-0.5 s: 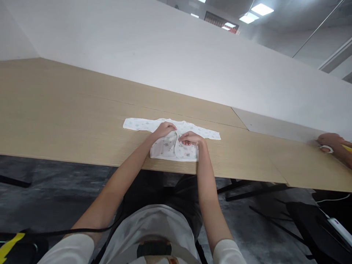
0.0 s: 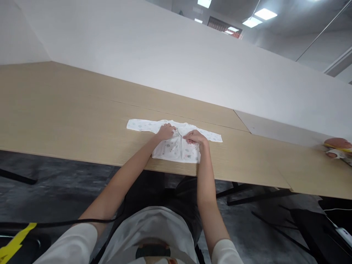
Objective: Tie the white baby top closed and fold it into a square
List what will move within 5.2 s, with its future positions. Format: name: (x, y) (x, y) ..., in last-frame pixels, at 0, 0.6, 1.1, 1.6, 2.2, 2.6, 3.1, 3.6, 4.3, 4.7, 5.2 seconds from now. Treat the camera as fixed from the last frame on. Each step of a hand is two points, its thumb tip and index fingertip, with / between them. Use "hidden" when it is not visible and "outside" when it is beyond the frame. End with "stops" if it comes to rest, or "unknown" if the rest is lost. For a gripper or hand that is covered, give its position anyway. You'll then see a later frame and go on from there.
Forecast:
left hand: (172, 131)/(176, 130) (180, 128)/(180, 129) (178, 126)/(181, 125) (177, 126)/(180, 123) (178, 127)/(181, 123) (178, 127)/(180, 124) (177, 129)/(179, 127) (175, 133)/(179, 134) (180, 134)/(181, 135) (178, 133)/(181, 133) (178, 132)/(181, 128)
right hand: (183, 137)/(187, 140) (183, 130)/(181, 129) (184, 130)/(180, 128) (181, 128)/(180, 129) (181, 129)/(179, 130) (181, 130)/(179, 130) (184, 129)/(181, 129) (179, 131)/(181, 135) (185, 136)/(186, 138) (184, 135)/(183, 135) (182, 134)/(182, 134)

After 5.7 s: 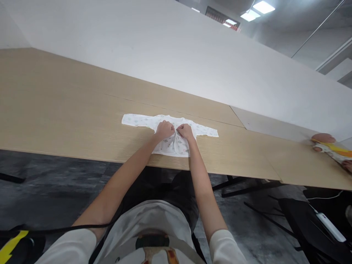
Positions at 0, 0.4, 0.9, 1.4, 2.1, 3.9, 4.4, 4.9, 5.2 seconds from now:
left hand: (171, 131)/(173, 133) (176, 134)/(179, 136) (177, 137)/(178, 137) (177, 136)/(178, 133) (173, 138)/(175, 131) (123, 128)/(123, 123) (129, 134)/(130, 130) (129, 130)/(131, 128) (167, 125)/(168, 122)
right hand: (179, 130)/(177, 132) (178, 138)/(181, 141) (179, 136)/(180, 139) (176, 138)/(178, 140) (177, 136)/(180, 138) (228, 140)/(228, 138) (183, 139)/(179, 133) (159, 155)/(159, 146) (131, 210)/(121, 203)

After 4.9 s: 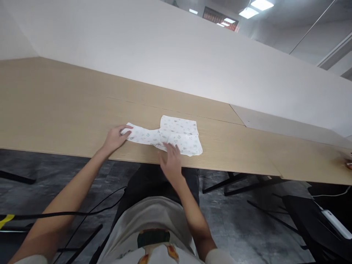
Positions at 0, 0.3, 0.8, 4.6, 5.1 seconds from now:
left hand: (131, 131)/(132, 128) (166, 124)/(168, 121) (188, 139)/(193, 138) (158, 120)/(160, 121) (158, 120)/(159, 121)
right hand: (160, 153)/(160, 144) (134, 204)/(125, 198) (132, 213)/(130, 212) unknown

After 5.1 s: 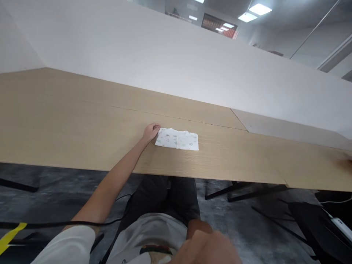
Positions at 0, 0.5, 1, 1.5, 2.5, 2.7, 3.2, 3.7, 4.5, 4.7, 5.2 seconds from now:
white patterned baby top: (177, 139) (177, 139) (178, 139) (185, 123) (174, 152) (175, 149) stops
left hand: (159, 127)/(161, 128) (163, 128)/(164, 129) (163, 131)/(162, 130) (165, 108)/(163, 107) (137, 122)/(131, 124) (139, 128)/(135, 127) (176, 133)/(177, 135) (176, 134)/(178, 132) (178, 136)/(178, 137) (178, 142)/(177, 143) (178, 142)/(178, 143)

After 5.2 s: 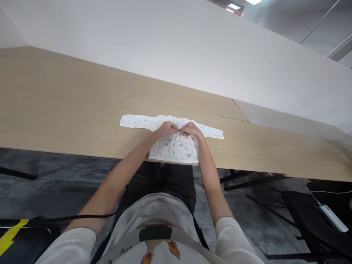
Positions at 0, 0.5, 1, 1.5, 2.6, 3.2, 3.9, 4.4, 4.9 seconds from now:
left hand: (178, 131)/(178, 133) (176, 132)/(178, 133) (177, 134)/(179, 133) (179, 138)/(176, 139) (176, 143)/(177, 141) (177, 142)/(178, 141) (175, 130)/(177, 131) (175, 124)/(178, 124) (177, 124)/(178, 124)
right hand: (181, 132)/(182, 134) (181, 134)/(180, 134) (178, 132)/(180, 134) (181, 131)/(185, 132) (179, 143)/(181, 144) (179, 142)/(182, 142) (180, 130)/(183, 131) (180, 124)/(180, 126) (181, 126)/(179, 126)

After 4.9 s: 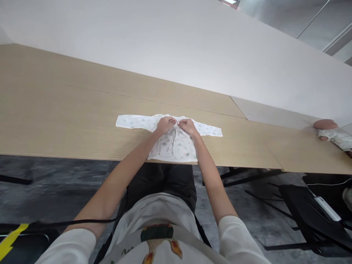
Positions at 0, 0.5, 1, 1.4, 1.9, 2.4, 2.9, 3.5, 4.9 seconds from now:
left hand: (175, 123)/(177, 123) (176, 122)/(177, 122) (175, 122)/(176, 123) (175, 123)/(176, 124) (173, 124)/(174, 123) (176, 128)/(176, 131) (175, 132)/(178, 131) (176, 131)/(178, 131) (178, 129)/(177, 124)
right hand: (179, 125)/(177, 124) (178, 124)/(177, 125) (177, 124)/(177, 125) (177, 124)/(176, 125) (178, 124)/(177, 125) (175, 126)/(180, 132) (179, 133)/(181, 134) (180, 133)/(181, 133) (178, 131)/(180, 132)

